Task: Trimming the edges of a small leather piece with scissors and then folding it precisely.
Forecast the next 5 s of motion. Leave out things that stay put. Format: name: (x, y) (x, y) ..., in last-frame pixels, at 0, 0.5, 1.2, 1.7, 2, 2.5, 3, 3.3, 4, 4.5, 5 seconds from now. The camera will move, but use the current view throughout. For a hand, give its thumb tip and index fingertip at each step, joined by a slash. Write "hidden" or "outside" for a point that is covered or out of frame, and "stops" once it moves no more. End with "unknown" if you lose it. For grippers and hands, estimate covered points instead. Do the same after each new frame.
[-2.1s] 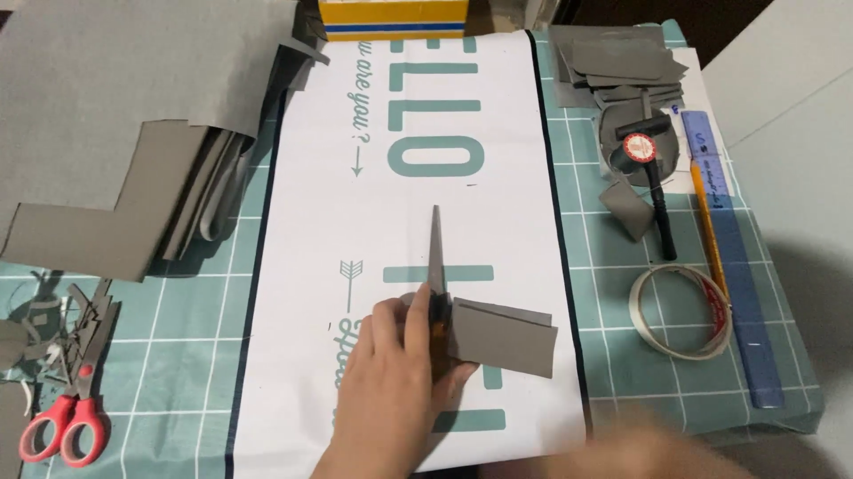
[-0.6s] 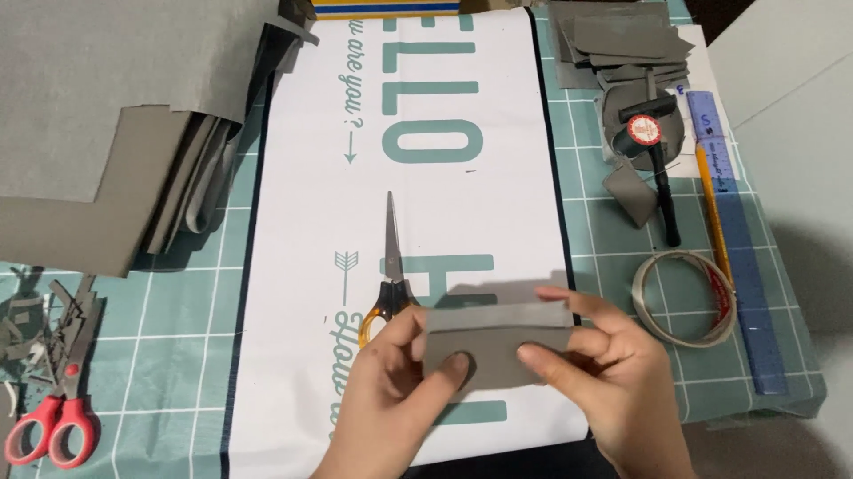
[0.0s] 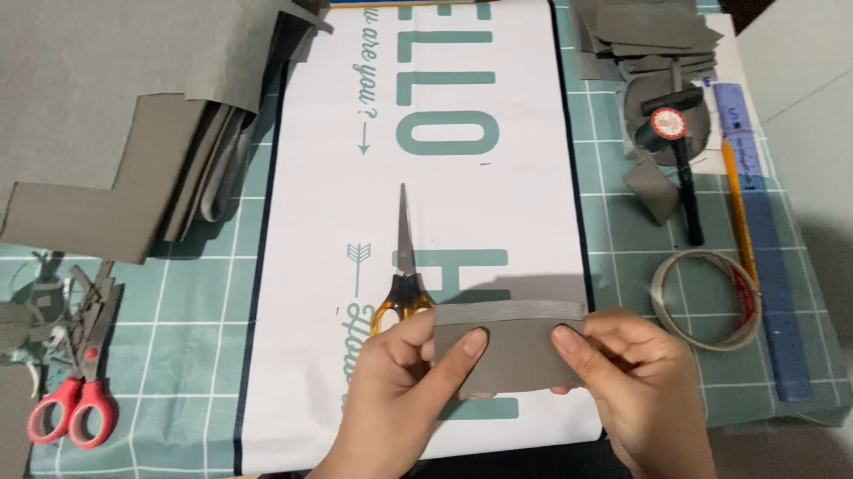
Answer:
small grey rectangular leather piece: (508, 347) (509, 345) (516, 345) (512, 345) (506, 341) (508, 347) (513, 341) (516, 342) (512, 332) (499, 337) (497, 331)
left hand: (474, 337)/(492, 332) (463, 327)/(491, 343) (465, 327)/(495, 350) (461, 332)/(489, 339) (459, 324)/(490, 334) (457, 336)/(488, 333) (467, 332)/(499, 326) (473, 347)/(500, 331) (450, 324)/(485, 314) (458, 332)/(458, 321) (454, 327)/(453, 324)
right hand: (563, 335)/(564, 345) (563, 334)/(575, 349) (568, 334)/(581, 376) (566, 325)/(549, 338) (551, 321)/(537, 352) (552, 324)/(555, 368) (561, 319)/(541, 358) (564, 318)/(554, 364) (560, 313)/(539, 332) (549, 316)/(534, 354) (559, 309)/(541, 355)

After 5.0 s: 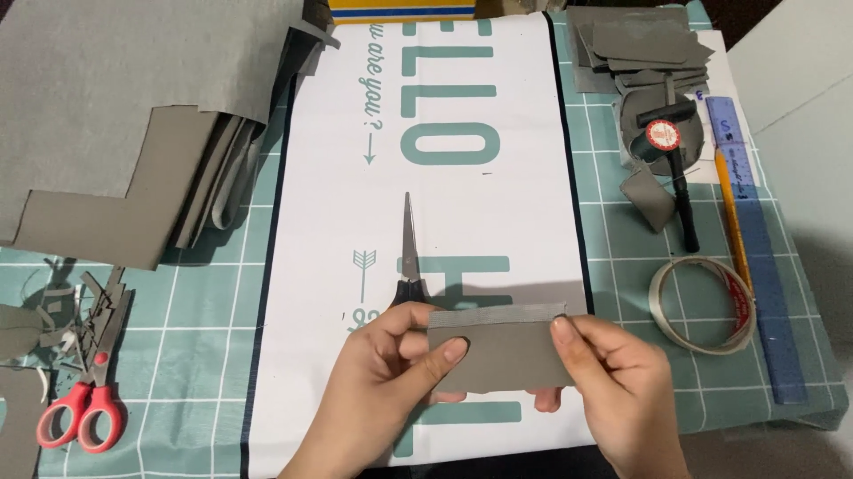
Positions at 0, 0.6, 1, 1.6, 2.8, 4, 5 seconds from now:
orange-handled scissors: (411, 281) (411, 281) (411, 281) (411, 281) (411, 281) (305, 254) (567, 286)
small grey rectangular leather piece: (500, 347) (503, 344) (524, 262) (507, 256) stops
left hand: (458, 344)/(457, 340) (446, 336)/(453, 341) (464, 254)/(464, 236) (489, 285)/(511, 259) (545, 328)/(532, 259) (335, 292)/(295, 247) (496, 400)/(484, 292)
right hand: (560, 326)/(543, 370) (557, 329)/(542, 347) (553, 246)/(561, 261) (545, 251)/(566, 232) (551, 314)/(540, 258) (564, 311)/(564, 259) (547, 331)/(529, 314)

